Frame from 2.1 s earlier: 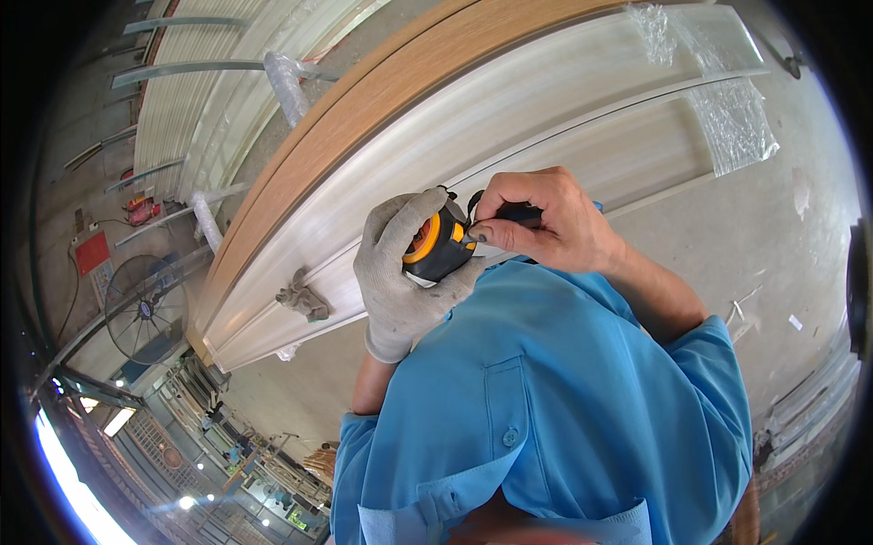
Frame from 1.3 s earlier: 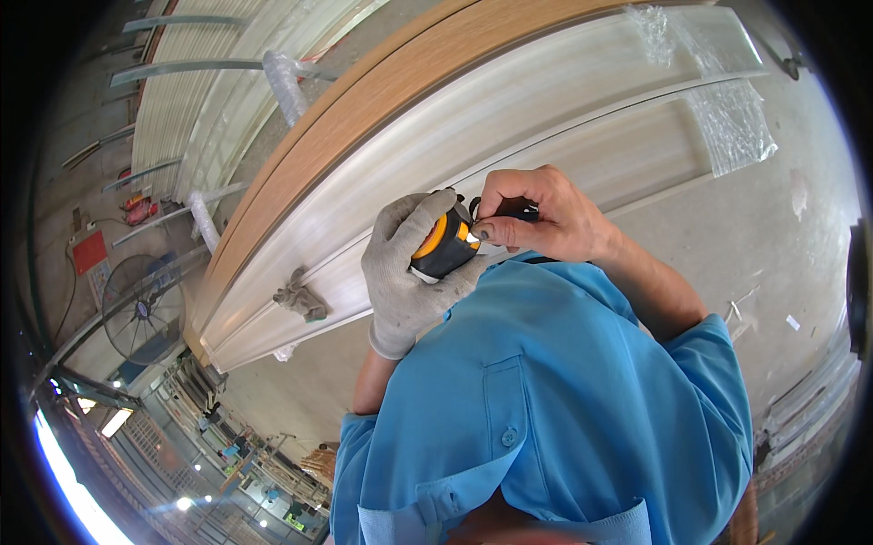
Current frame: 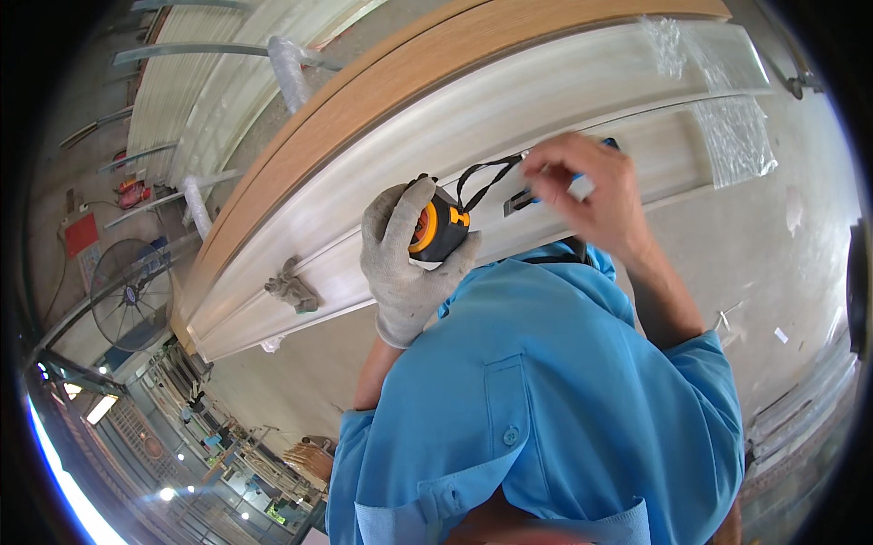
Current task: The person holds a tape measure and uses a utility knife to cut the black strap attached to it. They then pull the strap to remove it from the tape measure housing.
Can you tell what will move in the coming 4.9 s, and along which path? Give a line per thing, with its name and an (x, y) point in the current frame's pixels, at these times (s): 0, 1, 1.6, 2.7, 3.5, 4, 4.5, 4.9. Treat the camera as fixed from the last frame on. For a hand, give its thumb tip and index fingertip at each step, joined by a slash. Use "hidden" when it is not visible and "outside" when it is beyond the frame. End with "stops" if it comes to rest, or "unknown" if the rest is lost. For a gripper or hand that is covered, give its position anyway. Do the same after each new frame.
left hand: (468, 236)/(431, 185) (471, 225)/(445, 170) (469, 236)/(440, 200) (456, 217)/(442, 201) (431, 205)/(428, 194) (415, 225)/(410, 206) (420, 226)/(419, 212) (423, 225)/(419, 209)
right hand: (529, 182)/(525, 169) (495, 215)/(491, 207) (496, 184)/(493, 152) (465, 201)/(449, 192) (477, 205)/(466, 199) (440, 216)/(427, 204) (446, 209)/(437, 200) (445, 211)/(439, 201)

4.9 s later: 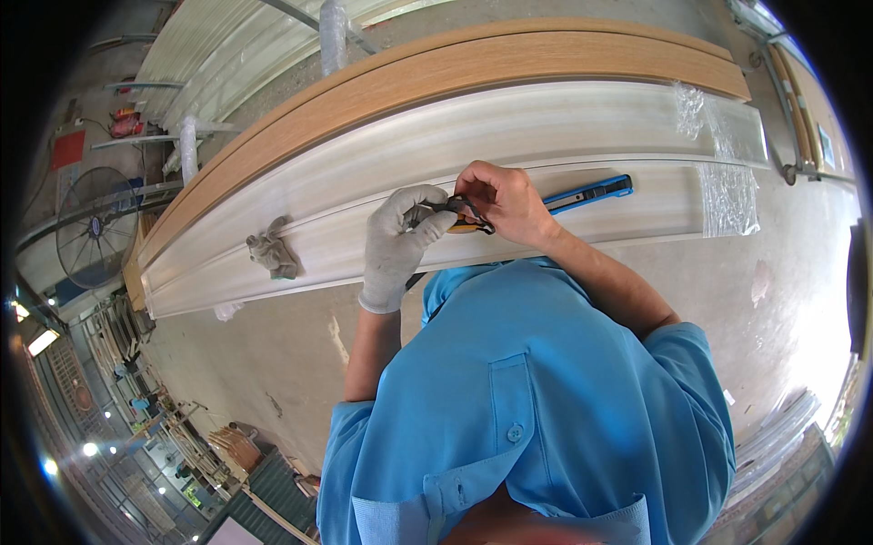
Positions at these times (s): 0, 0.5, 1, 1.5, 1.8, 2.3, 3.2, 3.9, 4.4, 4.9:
left hand: (444, 208)/(442, 193) (445, 205)/(450, 204) (428, 204)/(437, 198) (443, 207)/(450, 196) (442, 200)/(449, 197) (448, 208)/(451, 202) (457, 228)/(451, 220) (482, 233)/(472, 205) (480, 225)/(475, 183) (493, 260)/(479, 204)
right hand: (462, 203)/(460, 192) (458, 210)/(457, 197) (458, 213)/(454, 197) (464, 211)/(458, 201) (466, 208)/(460, 199) (467, 203)/(462, 196) (473, 204)/(468, 200) (488, 222)/(496, 212) (540, 214)/(550, 218) (550, 180)/(554, 183)

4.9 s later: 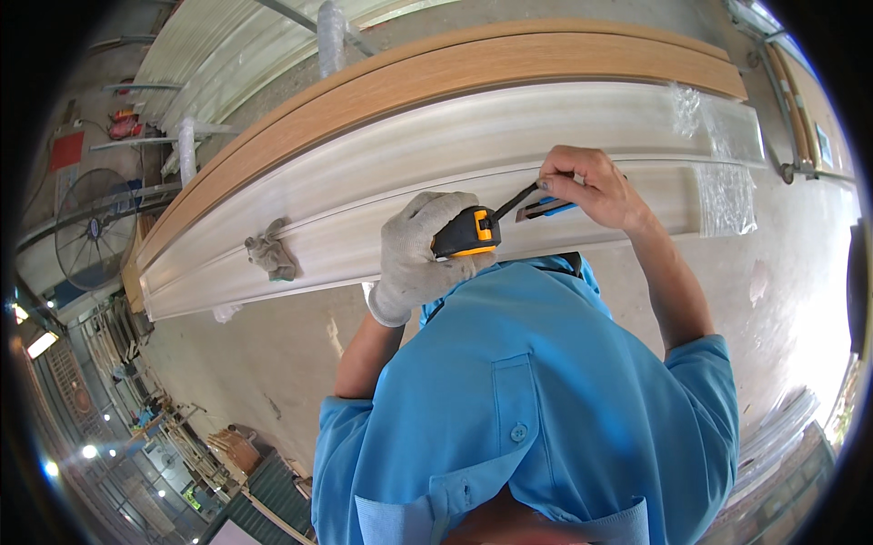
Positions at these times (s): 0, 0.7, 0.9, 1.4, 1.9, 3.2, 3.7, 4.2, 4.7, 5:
black and yellow tape measure with strap: (467, 233) (442, 228) (443, 246) (429, 269) (406, 272) (469, 339) (473, 451) (496, 492) (447, 465) (409, 443)
blue utility knife: (567, 202) (567, 202) (567, 202) (567, 202) (567, 202) (565, 145) (449, 344) (428, 448) (364, 267) (370, 228)
left hand: (490, 260)/(476, 205) (468, 250)/(440, 196) (463, 261)/(448, 209) (442, 278)/(439, 227) (425, 294)/(412, 235) (473, 339)/(455, 326) (474, 457)/(461, 445) (488, 500)/(484, 489) (435, 474)/(432, 463) (396, 448)/(395, 434)
right hand: (547, 181)/(551, 184) (529, 136)/(521, 140) (547, 138)/(522, 136) (528, 180)/(509, 183) (525, 183)/(507, 181) (577, 152)/(568, 131) (442, 346)/(425, 326) (422, 450)/(414, 437) (369, 271)/(357, 249) (357, 224)/(361, 218)

